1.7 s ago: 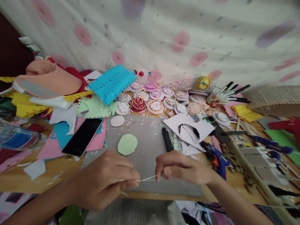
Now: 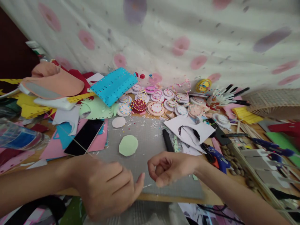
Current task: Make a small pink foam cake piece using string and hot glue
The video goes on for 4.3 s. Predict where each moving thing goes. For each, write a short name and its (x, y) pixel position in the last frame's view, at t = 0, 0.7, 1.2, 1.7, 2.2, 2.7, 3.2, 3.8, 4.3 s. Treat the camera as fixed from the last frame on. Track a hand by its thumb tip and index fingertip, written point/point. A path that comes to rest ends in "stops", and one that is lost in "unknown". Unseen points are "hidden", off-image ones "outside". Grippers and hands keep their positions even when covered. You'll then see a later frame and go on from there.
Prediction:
thin white string: (147, 186) (146, 177) (147, 168) (147, 171) (142, 177) (142, 172) (143, 172) (138, 173) (139, 171)
left hand: (133, 184)/(142, 185) (130, 179)/(137, 173) (135, 162)/(137, 182) (124, 182)/(134, 173) (124, 188)/(135, 175) (128, 169)/(132, 178) (131, 168)/(128, 172) (115, 187)/(125, 182) (124, 166)/(120, 174)
right hand: (161, 193)/(158, 180) (154, 181)/(167, 188) (160, 171)/(166, 175) (156, 155)/(161, 172) (148, 182)/(155, 179) (159, 173)/(165, 184) (161, 176)/(162, 178) (149, 176)/(156, 175) (157, 176)/(163, 180)

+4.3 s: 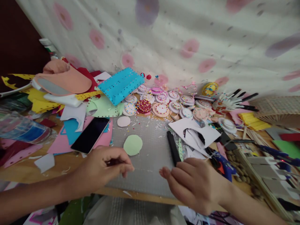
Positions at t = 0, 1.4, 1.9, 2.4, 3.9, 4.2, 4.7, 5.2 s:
thin white string: (147, 171) (148, 169) (146, 157) (146, 164) (146, 160) (146, 163) (146, 162) (148, 167)
left hand: (133, 165)/(128, 172) (127, 164)/(126, 170) (119, 162)/(129, 163) (114, 177)/(132, 168) (114, 168)/(134, 163) (113, 172)/(132, 166) (122, 156)/(126, 163) (132, 166)/(126, 171)
right hand: (166, 177)/(170, 181) (170, 177)/(174, 180) (170, 159)/(168, 154) (158, 172)/(167, 167) (160, 160)/(165, 167) (162, 165)/(165, 168) (170, 168)/(171, 173) (170, 163)/(175, 170)

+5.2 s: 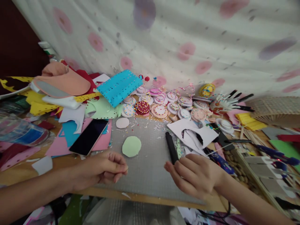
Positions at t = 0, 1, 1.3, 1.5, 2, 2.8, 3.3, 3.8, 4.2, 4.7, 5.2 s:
thin white string: (146, 167) (151, 163) (150, 165) (149, 166) (150, 166) (150, 174) (147, 172) (148, 171) (149, 162) (142, 132) (137, 158)
left hand: (131, 167)/(124, 172) (141, 162)/(141, 168) (134, 165)/(139, 170) (132, 167)/(139, 172) (141, 165)/(145, 175) (137, 170)/(137, 177) (133, 172)/(142, 183) (151, 173)/(140, 186) (152, 164)/(146, 176) (142, 119)/(143, 113) (114, 110)/(110, 127)
right hand: (168, 164)/(173, 171) (154, 162)/(156, 167) (149, 168)/(154, 171) (151, 169)/(153, 172) (156, 172)/(152, 171) (155, 181)/(152, 178) (164, 176)/(146, 176) (158, 188)/(151, 178) (164, 169)/(154, 164) (141, 153)/(136, 146) (152, 171)/(148, 175)

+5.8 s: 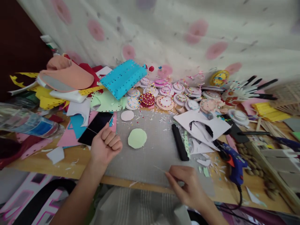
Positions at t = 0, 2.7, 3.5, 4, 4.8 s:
thin white string: (157, 167) hidden (176, 157) (173, 159) (150, 155)
clear water bottle with blue cap: (27, 122) (122, 141) (149, 128) (146, 137) (145, 139)
left hand: (111, 125)/(102, 142) (135, 152)/(125, 134) (155, 143)/(148, 119) (151, 153)/(143, 124) (82, 137)/(83, 155)

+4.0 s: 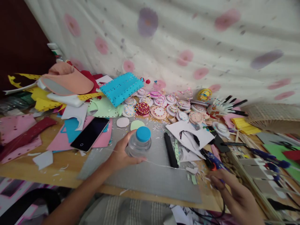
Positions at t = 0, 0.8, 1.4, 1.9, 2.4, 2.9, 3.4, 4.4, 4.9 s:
thin white string: (164, 166) (144, 158) (116, 164) (124, 167) (164, 177) (139, 173) (152, 174) (144, 162) (142, 160)
left hand: (144, 159)/(138, 131) (83, 139)/(82, 156) (89, 144)/(80, 162) (81, 144)/(78, 168) (99, 146)/(88, 171) (97, 141)/(92, 165) (122, 174)/(126, 168) (124, 157)/(125, 157) (124, 152)/(127, 146)
right hand: (211, 180)/(208, 179) (183, 175)/(177, 169) unknown

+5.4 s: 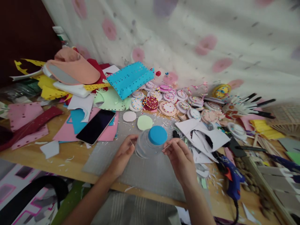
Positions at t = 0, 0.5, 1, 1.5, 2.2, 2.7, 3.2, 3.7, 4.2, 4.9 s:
thin white string: (150, 156) (149, 143) (148, 132) (147, 122) (148, 123) hidden hidden hidden hidden hidden
clear water bottle with blue cap: (150, 142) (157, 152) (165, 161) (172, 159) (169, 159) stops
right hand: (173, 141)/(169, 145) (164, 136)/(160, 140) (165, 142)/(161, 147) (163, 142)/(153, 147) (162, 140)/(154, 147) (163, 134)/(160, 142) (163, 133)/(159, 142) (162, 133)/(160, 143) (159, 136)/(158, 144) (160, 136)/(154, 144)

